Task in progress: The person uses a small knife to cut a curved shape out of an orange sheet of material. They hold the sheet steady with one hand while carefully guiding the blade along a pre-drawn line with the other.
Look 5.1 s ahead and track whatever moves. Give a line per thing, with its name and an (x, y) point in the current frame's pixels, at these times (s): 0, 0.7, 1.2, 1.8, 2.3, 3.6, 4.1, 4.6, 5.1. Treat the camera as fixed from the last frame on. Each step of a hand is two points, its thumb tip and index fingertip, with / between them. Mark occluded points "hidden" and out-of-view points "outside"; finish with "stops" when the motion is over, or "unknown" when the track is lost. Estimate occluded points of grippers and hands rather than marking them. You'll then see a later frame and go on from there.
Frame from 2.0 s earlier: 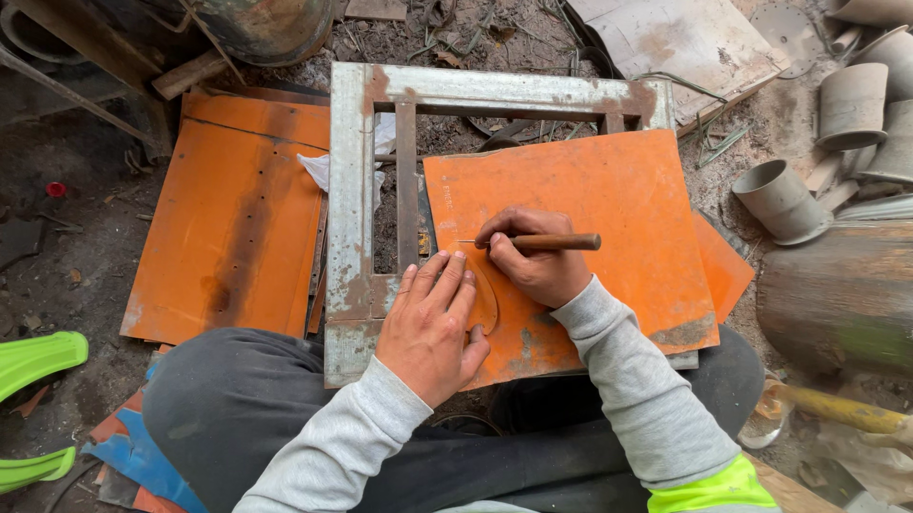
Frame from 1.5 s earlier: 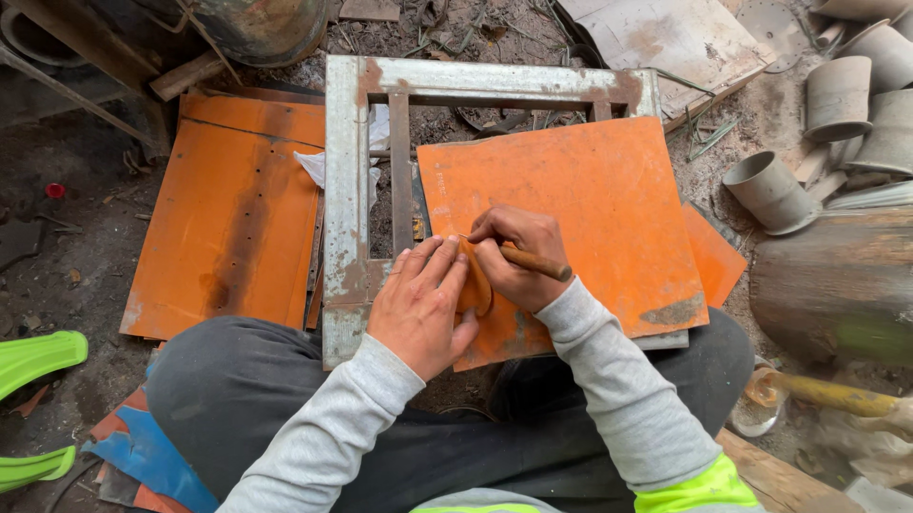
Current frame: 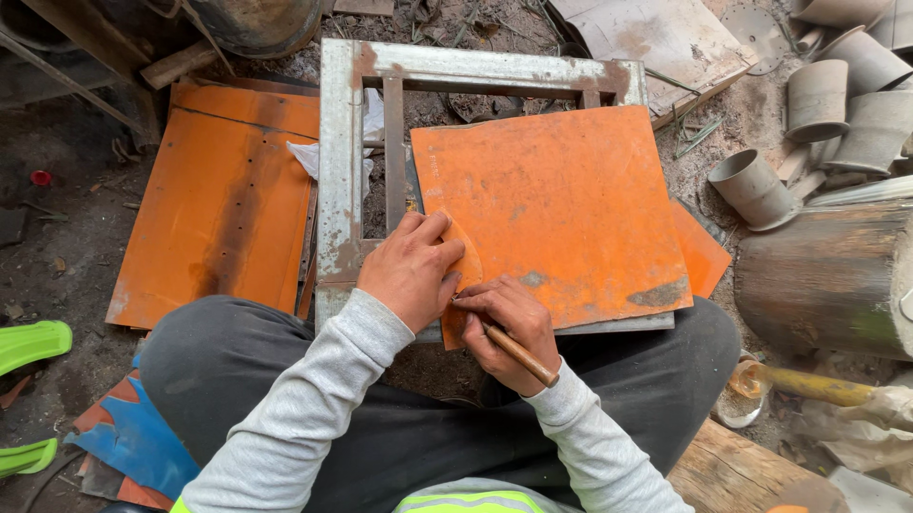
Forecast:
wooden-handled scribing knife: (506, 343) (620, 279) (442, 128) (431, 132) (463, 135) (467, 196) (504, 239) (585, 253) (582, 260)
small curved orange template: (464, 256) (462, 260) (454, 234) (451, 233) (457, 237) (445, 247) (458, 247) (448, 254) (402, 284)
left hand: (455, 274)/(451, 255) (442, 272)/(448, 245) (477, 268)/(465, 236) (481, 267)/(466, 246) (479, 268)/(465, 239) (464, 274)/(426, 201) (464, 268)/(421, 198) (463, 276)/(429, 231) (370, 287)/(365, 268)
right hand: (471, 315)/(464, 303) (566, 260)/(561, 251) (428, 179)/(434, 177) (424, 185)/(432, 180) (445, 177)/(454, 175) (449, 238)/(451, 235) (471, 232)/(456, 218) (548, 238)/(534, 227) (541, 247)/(527, 239)

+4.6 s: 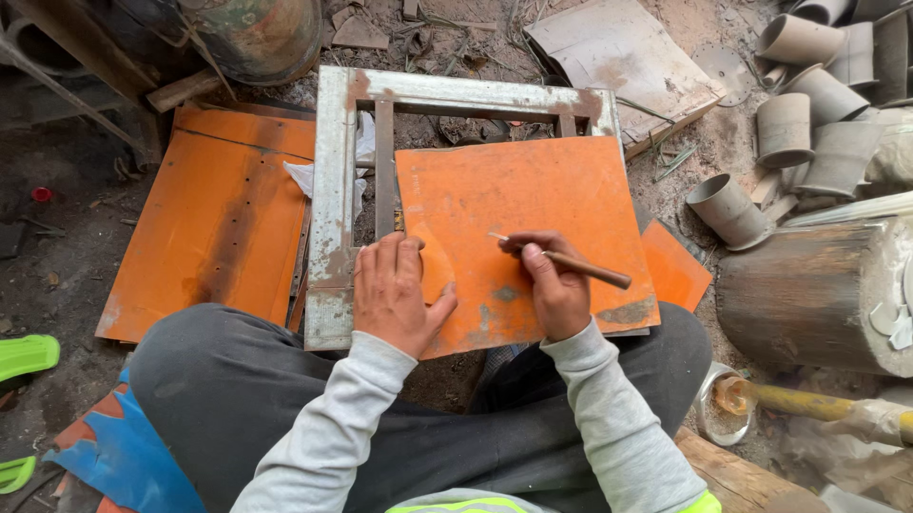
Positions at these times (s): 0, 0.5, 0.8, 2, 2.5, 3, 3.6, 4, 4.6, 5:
wooden-handled scribing knife: (565, 262) (562, 269) (561, 273) (519, 335) (511, 334) (505, 333) stops
small curved orange template: (435, 264) (389, 291) (371, 284) (475, 269) (474, 266) stops
left hand: (449, 285)/(416, 242) (359, 294)/(354, 276) (337, 269)/(348, 259) (431, 265)/(435, 251) stops
right hand: (529, 248)/(516, 238) (523, 257)/(510, 249) (519, 258)/(507, 251) (488, 320)/(491, 289) (477, 321)/(484, 291) stops

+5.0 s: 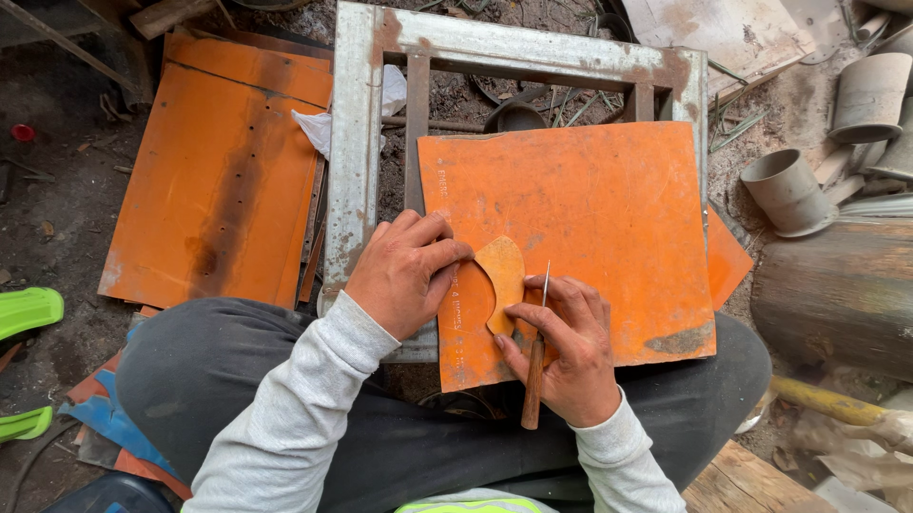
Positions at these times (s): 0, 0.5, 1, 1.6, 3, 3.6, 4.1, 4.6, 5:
wooden-handled scribing knife: (538, 356) (537, 355) (538, 355) (536, 354) (623, 279) (594, 229) (593, 293) (611, 410) (555, 430)
small curved orange template: (505, 276) (505, 277) (506, 277) (506, 278) (500, 276) (506, 275) (507, 290) (509, 295) (509, 298)
left hand: (455, 267)/(463, 252) (448, 263)/(459, 249) (453, 268)/(463, 254) (453, 270)/(463, 254) (496, 343)/(498, 298) (498, 335)/(502, 296) (499, 342)/(503, 299) (500, 339)/(503, 301) (497, 325)/(500, 304)
right hand: (499, 342)/(513, 312) (501, 343)/(512, 314) (499, 343)/(511, 314) (499, 343)/(512, 313) (585, 255)/(562, 247) (543, 231)/(534, 232) (553, 265)/(541, 264) (566, 383)/(553, 375) (520, 388)/(517, 374)

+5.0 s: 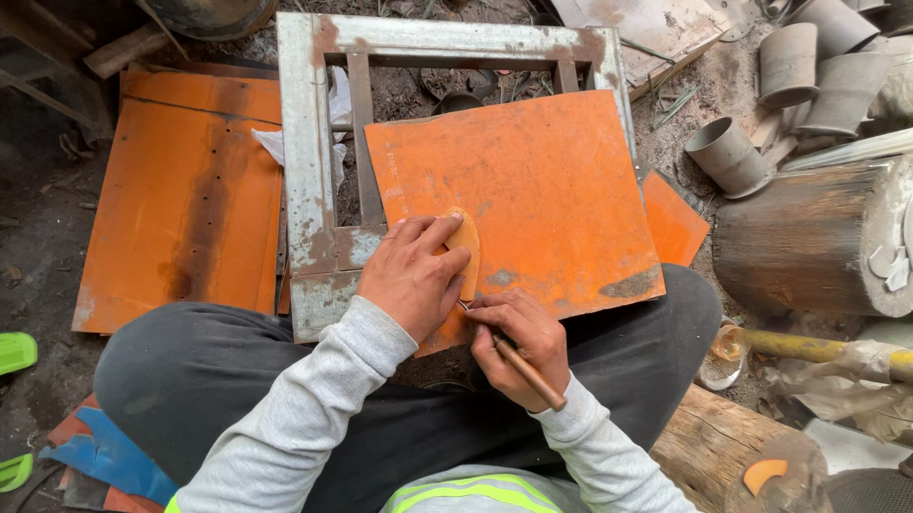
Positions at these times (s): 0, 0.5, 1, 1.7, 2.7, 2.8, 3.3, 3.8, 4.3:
wooden-handled scribing knife: (516, 359) (515, 368) (571, 209) (450, 133) (492, 217) (488, 220) (467, 199) (600, 234) (590, 241)
small curved orange template: (465, 252) (466, 248) (450, 227) (440, 221) (452, 232) (449, 231) (445, 232) (453, 244) (447, 318)
left hand: (457, 279)/(458, 258) (453, 285)/(458, 259) (465, 277)/(465, 251) (473, 273)/(466, 247) (459, 283)/(432, 210) (460, 283)/(429, 209) (464, 279)/(422, 201) (460, 285)/(434, 216) (455, 361)/(447, 303)
right hand: (482, 327)/(476, 313) (487, 330)/(484, 314) (513, 208)/(511, 201) (427, 185)/(430, 186) (460, 251)/(464, 250) (456, 255)/(459, 253) (445, 228)/(448, 222) (546, 226)/(541, 223) (535, 233)/(532, 232)

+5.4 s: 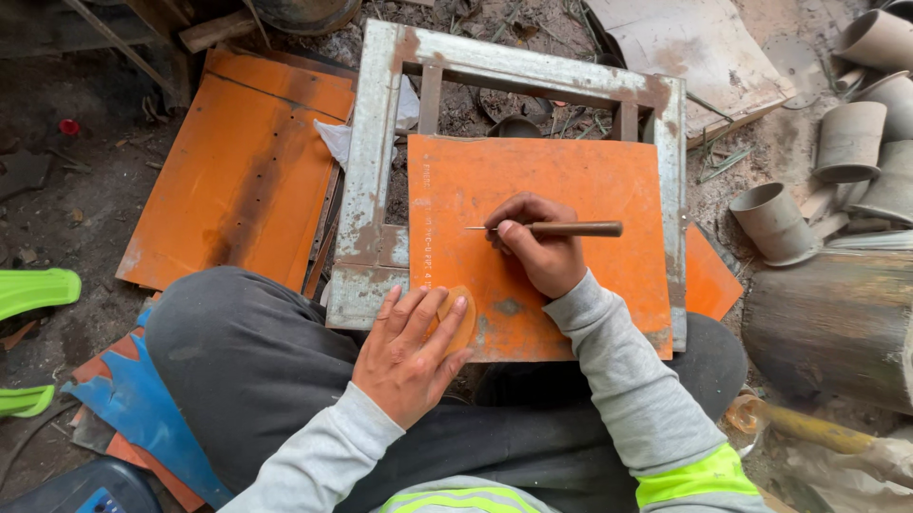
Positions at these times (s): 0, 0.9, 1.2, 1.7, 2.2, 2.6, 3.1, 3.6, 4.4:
wooden-handled scribing knife: (553, 228) (536, 248) (535, 250) (536, 258) (539, 261) (542, 263) (547, 268) (605, 239) (588, 377)
small curved orange template: (458, 322) (460, 331) (460, 330) (460, 328) (459, 326) (459, 325) (459, 324) (457, 333) (522, 296)
left hand: (465, 353)/(459, 299) (466, 363)/(465, 305) (467, 359)/(465, 304) (467, 359)/(467, 303) (468, 359)/(466, 302) (466, 357)/(466, 301) (466, 359)/(466, 300) (464, 384)/(464, 306) (505, 258)/(479, 248)
right hand: (504, 226)/(493, 225) (487, 247)/(479, 245) (486, 247)/(478, 245) (488, 249)/(480, 247) (493, 252)/(484, 254) (497, 255)/(487, 258) (503, 261)/(495, 265) (564, 219)/(546, 216) (553, 346)/(578, 322)

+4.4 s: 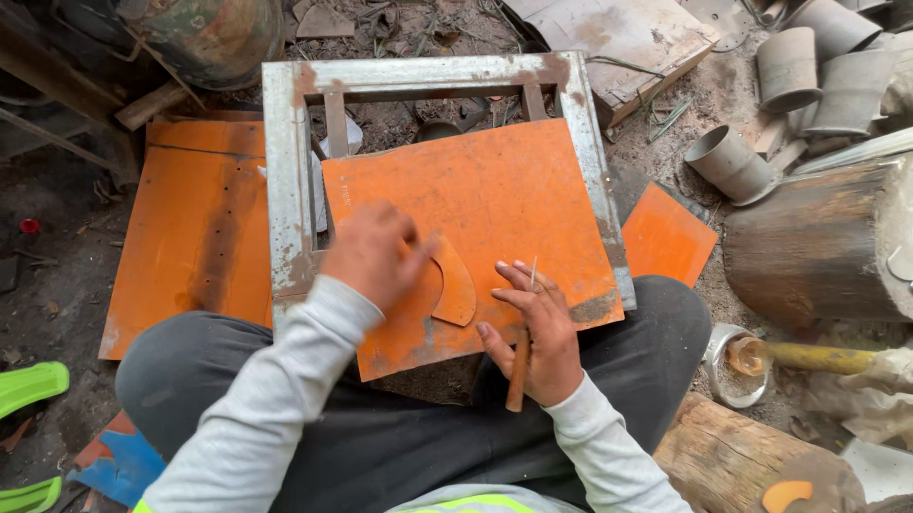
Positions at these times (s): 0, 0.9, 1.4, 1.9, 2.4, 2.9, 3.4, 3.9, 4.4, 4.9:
wooden-handled scribing knife: (522, 345) (473, 319) (476, 317) (476, 311) (475, 311) (475, 311) (475, 310) (474, 309) (473, 312) (538, 249)
small curved orange template: (455, 282) (448, 260) (449, 260) (449, 256) (448, 255) (447, 256) (447, 255) (446, 254) (445, 261) (458, 264)
left hand: (429, 249)/(403, 245) (400, 237)/(426, 228) (401, 231)/(421, 217) (397, 233)/(420, 223) (397, 231)/(421, 223) (395, 235)/(422, 223) (397, 235)/(420, 223) (397, 235)/(420, 224) (430, 279)/(437, 238) (450, 304)/(449, 261)
right hand: (484, 323)/(502, 294) (449, 304)/(454, 276) (449, 304)/(455, 276) (449, 300)/(455, 270) (448, 298)/(454, 270) (448, 298)/(452, 271) (449, 300)/(453, 271) (448, 297)/(453, 270) (449, 300)/(453, 271) (497, 235)/(488, 224)

